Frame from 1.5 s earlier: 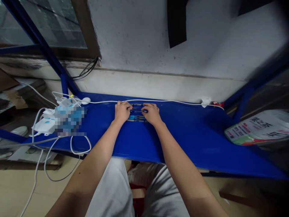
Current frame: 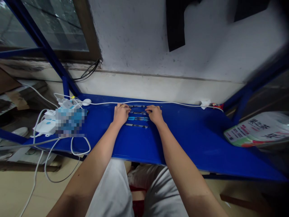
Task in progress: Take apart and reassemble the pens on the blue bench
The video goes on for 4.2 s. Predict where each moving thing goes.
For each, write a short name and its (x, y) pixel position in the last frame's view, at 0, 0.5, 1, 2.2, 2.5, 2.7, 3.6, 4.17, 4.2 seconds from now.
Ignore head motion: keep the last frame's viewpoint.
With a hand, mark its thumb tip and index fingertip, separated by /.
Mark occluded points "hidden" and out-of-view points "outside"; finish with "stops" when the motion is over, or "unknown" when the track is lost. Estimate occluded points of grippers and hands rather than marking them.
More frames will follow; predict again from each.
left hand: (129, 110)/(132, 111) (130, 109)/(132, 112) (130, 110)/(132, 112) (126, 106)/(124, 106) (127, 102)/(125, 105) (127, 102)/(125, 106) (121, 105)/(116, 107) (129, 105)/(126, 107) (130, 105)/(127, 107)
right hand: (148, 111)/(144, 110) (148, 111)/(146, 112) (149, 112)/(146, 112) (147, 109)/(145, 109) (146, 109)/(144, 110) (146, 109)/(144, 110) (142, 114)/(142, 114) (141, 111)/(140, 112) (141, 111)/(140, 112)

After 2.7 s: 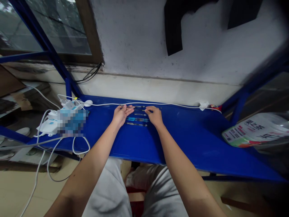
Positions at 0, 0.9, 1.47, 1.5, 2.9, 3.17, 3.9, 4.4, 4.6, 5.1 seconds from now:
clear pen with dark grip: (140, 115) (135, 113) (135, 110) stops
left hand: (127, 103)/(126, 107) (122, 106)/(117, 108) (129, 106)/(127, 108) (130, 106)/(127, 108) (132, 103)/(132, 102) stops
right hand: (146, 110)/(143, 111) (142, 115)/(142, 115) (141, 112)/(140, 113) (141, 112)/(140, 113) (141, 112)/(139, 115) (141, 112)/(139, 116) (139, 113)/(138, 116) stops

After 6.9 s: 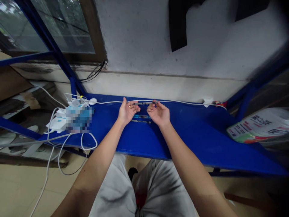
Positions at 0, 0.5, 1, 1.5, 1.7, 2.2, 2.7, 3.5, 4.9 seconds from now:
clear pen with dark grip: (144, 102) (144, 102) (144, 103) (141, 114) (141, 117) stops
left hand: (124, 96)/(137, 101) (123, 96)/(138, 101) (124, 96)/(137, 102) (136, 114)/(135, 112) (136, 118)/(135, 117) (138, 123)/(139, 113) (133, 109)/(133, 107) (133, 104)/(137, 105) (139, 102)/(138, 102)
right hand: (157, 101)/(155, 101) (157, 101)/(155, 101) (156, 100)/(154, 101) (147, 115)/(148, 115) (147, 120)/(148, 119) (147, 125)/(145, 115) (147, 111)/(148, 108) (148, 109)/(148, 101) (142, 107)/(142, 112)

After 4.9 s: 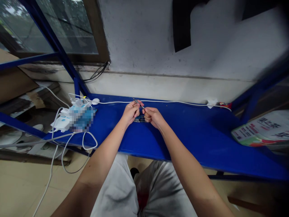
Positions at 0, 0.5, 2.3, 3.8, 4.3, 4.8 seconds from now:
clear pen with black ends: (140, 105) (140, 106) (146, 102) (139, 104) (135, 107) (136, 107)
right hand: (144, 108)/(144, 113) (143, 108)/(144, 113) (149, 107)/(149, 109) (146, 108)/(146, 108) (150, 112)/(149, 111) (151, 113)/(148, 112)

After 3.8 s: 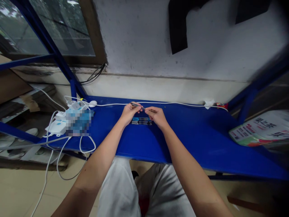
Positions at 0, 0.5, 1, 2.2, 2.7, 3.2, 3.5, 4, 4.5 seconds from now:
left hand: (142, 106)/(139, 105) (137, 108)/(133, 108) (138, 111)/(136, 110) (139, 110)/(134, 108) (138, 104)/(135, 105) (137, 107)/(137, 107) (138, 109)/(139, 109) (136, 109)/(135, 106) (138, 111)/(138, 109)
right hand: (144, 110)/(145, 110) (149, 114)/(148, 113) (149, 115)/(147, 114) (145, 114)/(145, 114) (149, 110)/(146, 110) (153, 111)/(150, 111) (156, 112)/(152, 111) (153, 112)/(149, 111) (155, 111)/(150, 110)

